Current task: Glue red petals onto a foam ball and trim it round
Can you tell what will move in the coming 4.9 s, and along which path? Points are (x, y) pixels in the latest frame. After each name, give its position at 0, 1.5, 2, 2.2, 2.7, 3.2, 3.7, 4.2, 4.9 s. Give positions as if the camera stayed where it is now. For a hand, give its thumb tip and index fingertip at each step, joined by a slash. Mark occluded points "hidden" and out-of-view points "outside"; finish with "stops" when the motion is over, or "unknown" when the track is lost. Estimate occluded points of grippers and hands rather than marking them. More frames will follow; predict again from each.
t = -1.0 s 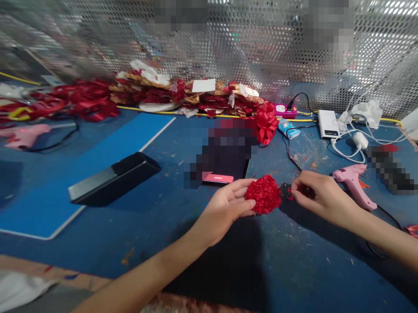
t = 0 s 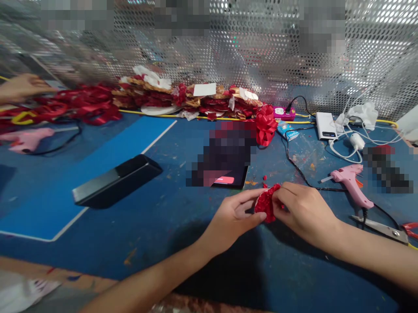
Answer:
red petal flower ball: (268, 203) (273, 196) (277, 195) (277, 194) (273, 200) (274, 197) (273, 199) (275, 195) (281, 186)
left hand: (269, 214)/(270, 191) (273, 206)/(266, 187) (269, 200)/(262, 194) (267, 198)/(258, 197) (260, 193)/(262, 191) (249, 192)/(253, 196) (255, 189)/(256, 195) (244, 203)/(244, 207) (255, 191)/(251, 207)
right hand: (275, 201)/(276, 207) (283, 203)/(283, 205) (284, 206)/(282, 205) (283, 207)/(282, 206) (282, 212)/(282, 211) (286, 208)/(287, 210) (283, 210)/(286, 213) (286, 206)/(287, 208) (294, 195)/(293, 202)

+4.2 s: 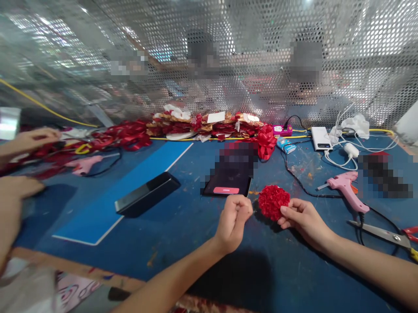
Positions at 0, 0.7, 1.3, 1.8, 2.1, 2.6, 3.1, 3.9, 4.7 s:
red petal flower ball: (274, 202) (280, 193) (285, 187) (295, 189) stops
left hand: (244, 206)/(245, 211) (253, 196)/(252, 212) (239, 181)/(244, 191) (231, 181)/(255, 188) (236, 185)/(260, 190) (263, 203)/(277, 205) (277, 237)/(279, 240) (268, 235)/(269, 244) (274, 235)/(274, 238)
right hand: (280, 208)/(284, 213) (287, 199)/(289, 207) (293, 191)/(294, 197) (274, 219)/(286, 225) (280, 223)/(274, 214) (278, 244)/(271, 241) (281, 237)/(288, 247) (280, 237)/(282, 245) (282, 233)/(280, 241)

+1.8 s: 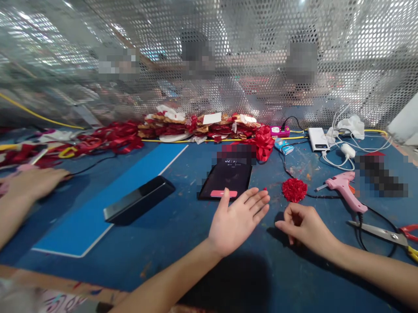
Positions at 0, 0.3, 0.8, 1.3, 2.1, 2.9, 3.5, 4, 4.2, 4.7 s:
pink hot glue gun: (344, 186) (344, 186) (344, 186) (344, 186) (344, 186) (344, 186) (344, 186) (344, 186) (342, 185) (390, 174)
left hand: (229, 184)/(254, 190) (234, 188)/(259, 193) (262, 207)/(277, 208) (278, 240)/(279, 243) (268, 238)/(270, 248) (274, 239)/(275, 242) (271, 236)/(275, 239) (280, 238)/(268, 246) (287, 208)/(291, 198) (295, 203)/(301, 180)
right hand: (274, 222)/(286, 227) (280, 226)/(274, 217) (279, 248)/(272, 245) (282, 240)/(289, 250) (281, 240)/(283, 248) (282, 236)/(281, 245) (274, 234)/(273, 243) (336, 188)/(348, 189) (340, 199)/(350, 197) (381, 189)/(365, 180)

